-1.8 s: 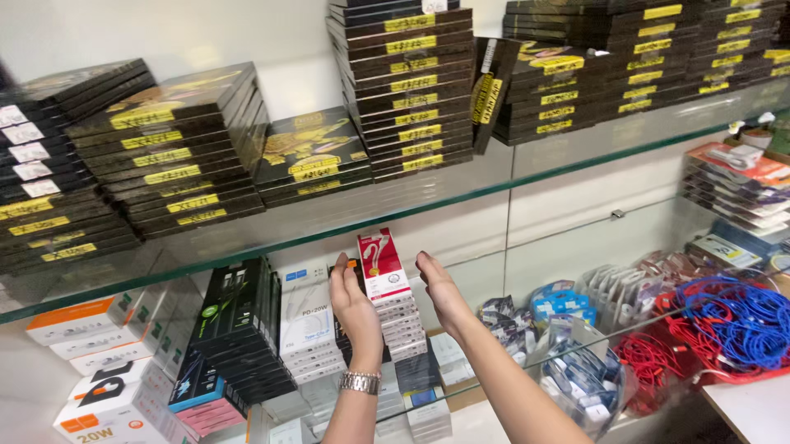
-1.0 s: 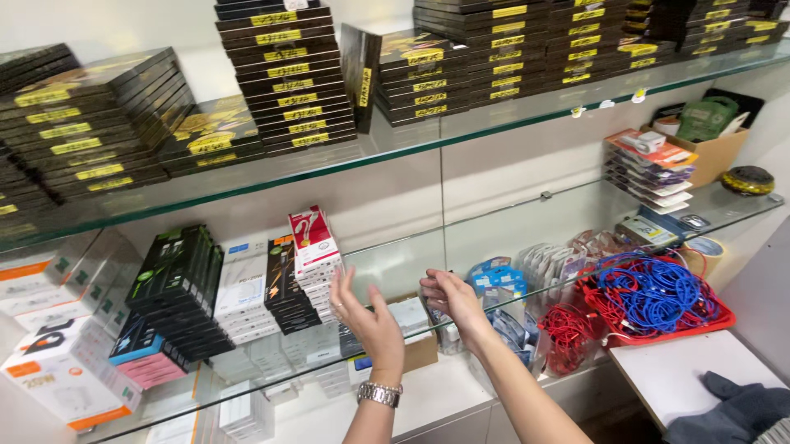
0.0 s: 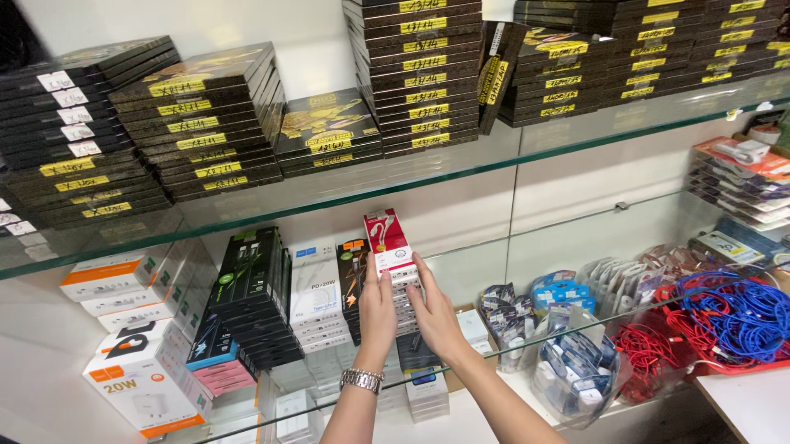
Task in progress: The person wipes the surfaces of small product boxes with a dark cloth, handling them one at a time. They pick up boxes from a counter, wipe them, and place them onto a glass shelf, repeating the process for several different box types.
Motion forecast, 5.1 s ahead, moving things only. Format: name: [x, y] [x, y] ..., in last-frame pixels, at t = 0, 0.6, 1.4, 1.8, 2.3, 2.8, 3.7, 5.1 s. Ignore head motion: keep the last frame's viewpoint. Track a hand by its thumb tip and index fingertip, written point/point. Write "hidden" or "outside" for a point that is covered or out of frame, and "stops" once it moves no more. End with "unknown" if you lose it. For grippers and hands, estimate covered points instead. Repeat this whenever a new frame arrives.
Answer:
left hand: [384, 274]/[370, 253] [500, 304]/[504, 295] [713, 368]/[724, 366] outside outside outside outside outside
right hand: [410, 289]/[417, 254] [508, 298]/[515, 272] [741, 384]/[729, 361] outside outside outside outside outside

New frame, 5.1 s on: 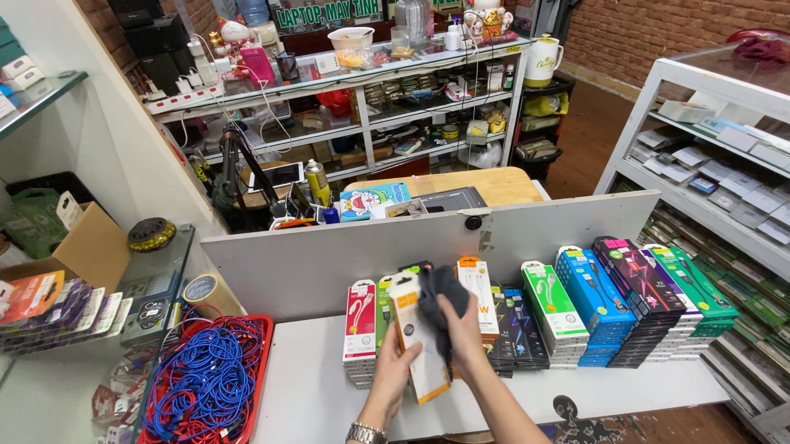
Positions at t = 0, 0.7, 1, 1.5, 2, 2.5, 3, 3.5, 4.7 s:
dark grey cloth: [442, 301] [399, 334] [393, 333] [391, 332] [349, 329] [424, 296] [406, 323] [421, 349] [389, 349]
white and orange cable box: [417, 339] [322, 372] [331, 378] [323, 375] [323, 375] [323, 375] [323, 375] [323, 375] hidden
red and white cable box: [359, 318] [359, 318] [359, 318] [351, 314] [351, 292] [407, 364] [392, 358] [384, 348] [319, 374]
left hand: [419, 346]/[405, 317] [314, 371]/[300, 361] [320, 374]/[313, 362] [360, 335]/[357, 338] [345, 330]/[364, 317] [409, 354]/[412, 344] [403, 351]/[394, 334] [383, 329]/[378, 313] [319, 352]/[294, 343]
right hand: [439, 301]/[455, 287] [399, 324]/[413, 309] [397, 325]/[411, 311] [395, 322]/[408, 308] [353, 338]/[370, 298] [424, 295]/[437, 287] [407, 311]/[414, 296] [421, 337]/[422, 325] [394, 319]/[397, 314]

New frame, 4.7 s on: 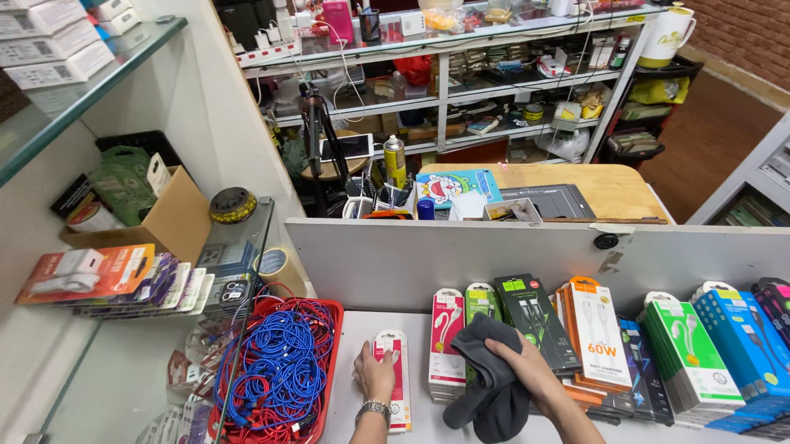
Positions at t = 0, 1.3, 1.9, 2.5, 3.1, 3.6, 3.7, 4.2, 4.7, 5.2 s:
dark grey cloth: [489, 380] [505, 341] [503, 353] [502, 348] [484, 380] [484, 384] [486, 381] [493, 383] [473, 381] [518, 363]
red and white cable box: [391, 379] [405, 406] [405, 406] [405, 406] [405, 406] hidden hidden hidden hidden hidden
red and white cable box: [447, 335] [494, 384] [478, 382] [487, 389] [383, 382] [387, 377] [385, 384] stops
red and white cable box: hidden [447, 344] [447, 344] [447, 344] [447, 344] [447, 344] [447, 344] [431, 349] [462, 336] [533, 405]
left hand: [387, 350]/[362, 337] [484, 374]/[477, 351] [475, 387]/[466, 361] [471, 379]/[466, 354] [368, 368]/[359, 357] [406, 350]/[387, 341] [434, 351]/[418, 345] [427, 361]/[416, 358] [437, 356]/[447, 346] [505, 394]/[498, 367]
right hand: [491, 342]/[489, 334] [498, 348]/[517, 322] [502, 342]/[507, 316] [497, 343]/[490, 327] [482, 345]/[484, 339] [479, 349]/[480, 345] [483, 346]/[486, 342] [495, 342]/[496, 342] [465, 371]/[487, 331] [516, 367]/[519, 349]

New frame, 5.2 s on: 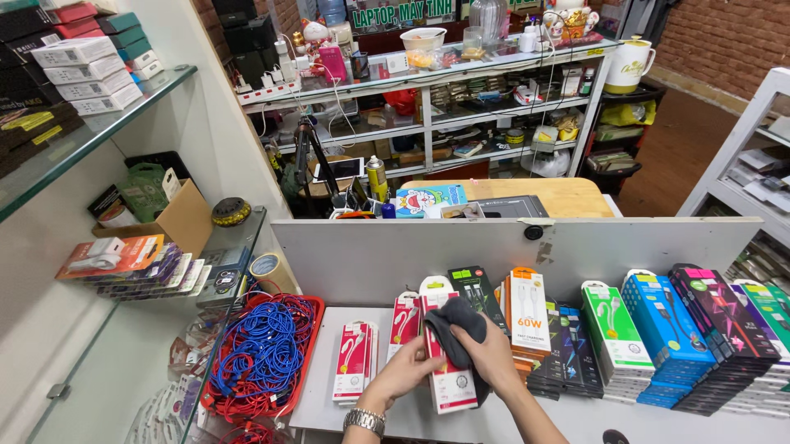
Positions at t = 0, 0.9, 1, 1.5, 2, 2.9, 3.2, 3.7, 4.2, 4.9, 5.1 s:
dark grey cloth: [457, 331] [476, 327] [463, 334] [435, 365] [429, 344] [447, 347] [421, 334] [447, 335] [468, 325] [460, 330] [447, 350]
red and white cable box: [447, 348] [445, 365] [440, 353] [383, 349] [341, 360] stops
red and white cable box: [404, 323] [404, 323] [404, 323] [404, 323] [404, 323] [401, 332] [390, 312] [440, 341] [451, 355] [432, 326] [393, 310]
left hand: [443, 355]/[442, 337] [446, 352]/[443, 331] [435, 340]/[432, 321] [371, 340]/[364, 333] [338, 346]/[325, 338] [403, 349]/[390, 341] [396, 327]/[399, 320] [429, 334]/[442, 325] [453, 365]/[448, 334] [434, 334]/[422, 302] [401, 314]/[386, 294]
right hand: [452, 331]/[460, 321] [471, 317]/[464, 312] [464, 319]/[456, 318] [427, 354]/[435, 338] [425, 316]/[439, 314] [451, 314]/[460, 315] [420, 317]/[435, 303] [442, 325]/[461, 306] [470, 312]/[478, 299] [459, 312]/[455, 310] [441, 333]/[445, 320]

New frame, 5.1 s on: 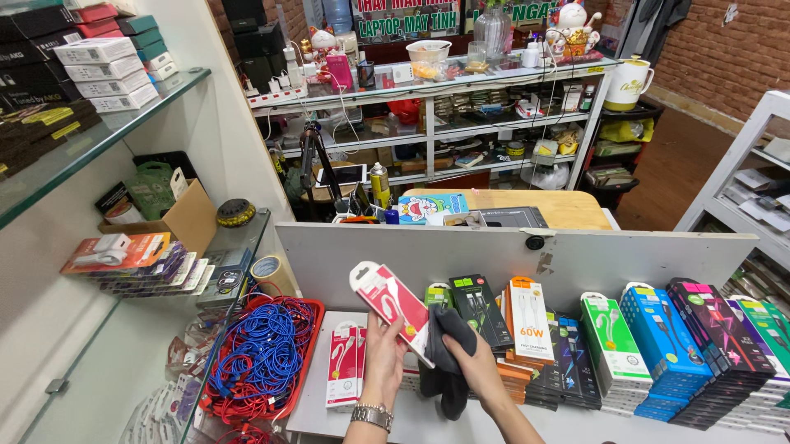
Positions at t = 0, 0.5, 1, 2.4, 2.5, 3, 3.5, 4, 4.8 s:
dark grey cloth: [447, 353] [445, 354] [434, 344] [423, 341] [425, 335] [457, 335] [441, 333] [434, 357] [435, 355]
red and white cable box: [395, 311] [379, 326] [346, 356] [347, 360] [347, 360] [347, 360] [347, 360] [347, 360] hidden
red and white cable box: [405, 325] [405, 325] [405, 325] [412, 300] [419, 312] [424, 358] [416, 343] [403, 336] [351, 357]
left hand: [402, 316]/[388, 296] [374, 327]/[365, 312] [339, 355]/[330, 346] [395, 322]/[416, 322] [401, 326]/[416, 327] [413, 332]/[416, 324] [433, 352]/[429, 336] [390, 314]/[396, 305] [346, 330]/[330, 320]
right hand: [442, 336]/[445, 323] [447, 322]/[454, 319] [434, 313]/[439, 309] [412, 344]/[434, 304] [415, 336]/[443, 300] [453, 321]/[456, 314] [441, 322]/[444, 304] [426, 351]/[428, 335] [429, 322]/[433, 317]

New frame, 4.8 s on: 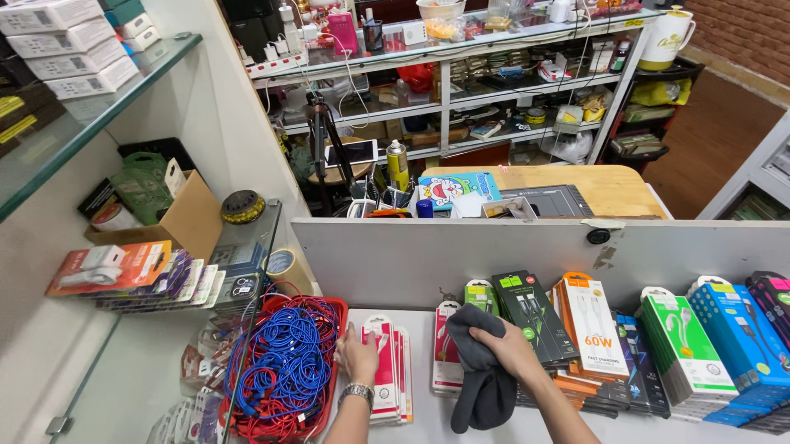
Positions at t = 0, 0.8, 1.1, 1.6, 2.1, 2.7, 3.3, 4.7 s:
dark grey cloth: [480, 368] [488, 367] [466, 357] [488, 363] [518, 352] [506, 346] [474, 374] [489, 366]
red and white cable box: [446, 343] [438, 341] [415, 313] [462, 330] [487, 375] [492, 388] [388, 362] [371, 369]
left hand: [372, 334]/[353, 324] [442, 362]/[436, 354] [432, 335]/[427, 320] [452, 333]/[461, 324] [476, 356]/[472, 340] [492, 375]/[482, 358] [376, 333]/[360, 322] [444, 369]/[431, 362]
right hand: [472, 331]/[473, 323] [483, 330]/[486, 326] [465, 324]/[467, 313] [480, 341]/[487, 323] [520, 327]/[510, 319] [506, 323]/[497, 317] [473, 345]/[469, 342] [489, 333]/[491, 331]

